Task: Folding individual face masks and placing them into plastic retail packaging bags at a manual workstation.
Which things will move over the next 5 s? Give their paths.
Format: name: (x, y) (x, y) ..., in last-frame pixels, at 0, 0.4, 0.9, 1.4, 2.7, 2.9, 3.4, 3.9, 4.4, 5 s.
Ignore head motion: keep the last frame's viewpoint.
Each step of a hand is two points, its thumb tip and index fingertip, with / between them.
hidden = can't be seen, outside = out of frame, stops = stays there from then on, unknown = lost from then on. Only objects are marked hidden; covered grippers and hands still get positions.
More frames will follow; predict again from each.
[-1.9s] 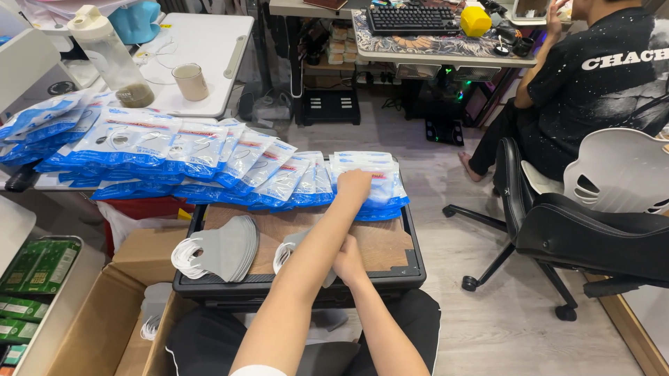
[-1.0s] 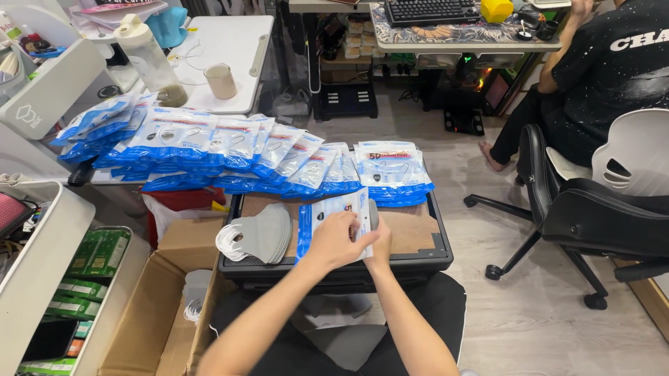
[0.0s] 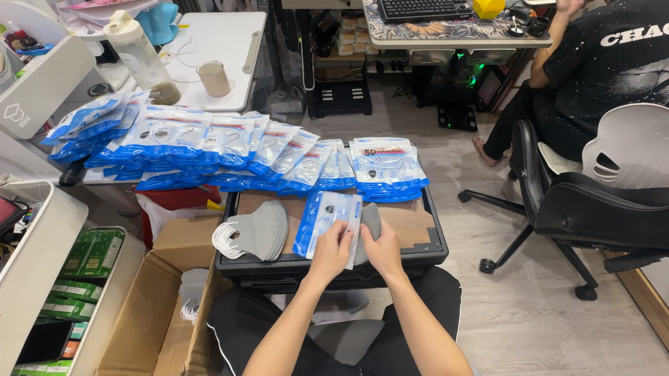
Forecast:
blue and white plastic mask bag: (328, 227) (332, 227) (325, 225) (322, 226) (344, 219) (349, 218) (344, 226) (360, 237) (358, 233) (348, 238)
left hand: (350, 234)/(353, 232) (358, 246)/(358, 228) (354, 238)/(351, 234) (341, 239)/(354, 236) (354, 246)/(364, 221) (356, 246)/(366, 226) (364, 249)/(370, 236) (387, 302)/(382, 243) (339, 223)/(341, 211) (332, 211)/(336, 215)
right hand: (362, 225)/(363, 214) (363, 226)/(365, 216) (360, 235)/(361, 221) (376, 228)/(376, 213) (369, 238)/(377, 228) (367, 235)/(375, 232) (357, 233)/(371, 227) (377, 233)/(387, 208) (364, 231)/(365, 215) (370, 205)/(367, 207)

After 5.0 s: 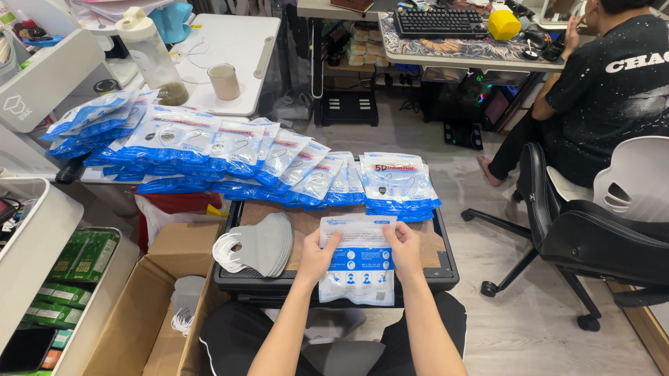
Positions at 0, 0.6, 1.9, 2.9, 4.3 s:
blue and white plastic mask bag: (358, 259) (358, 263) (360, 273) (360, 275) (358, 287)
left hand: (343, 230)/(346, 233) (334, 230)/(340, 234) (336, 234)/(340, 242) (352, 248)/(349, 246) (353, 253)/(352, 251)
right hand: (382, 225)/(378, 226) (384, 226)/(382, 233) (364, 242)/(369, 243) (365, 246)/(370, 246) (358, 249)/(358, 248)

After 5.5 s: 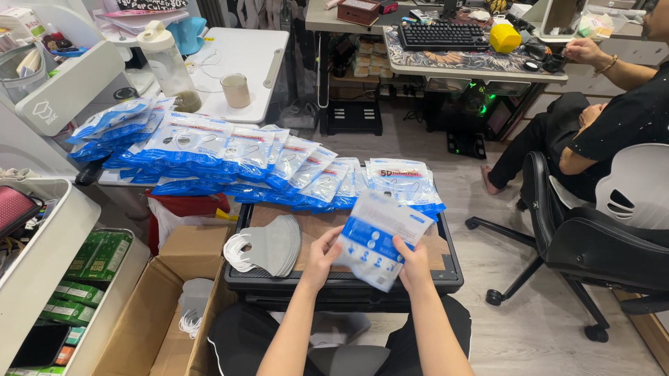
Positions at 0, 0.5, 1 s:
blue and white plastic mask bag: (380, 239) (379, 233) (249, 105)
left hand: (343, 238)/(349, 225) (366, 254)/(356, 236) (234, 135)/(226, 113)

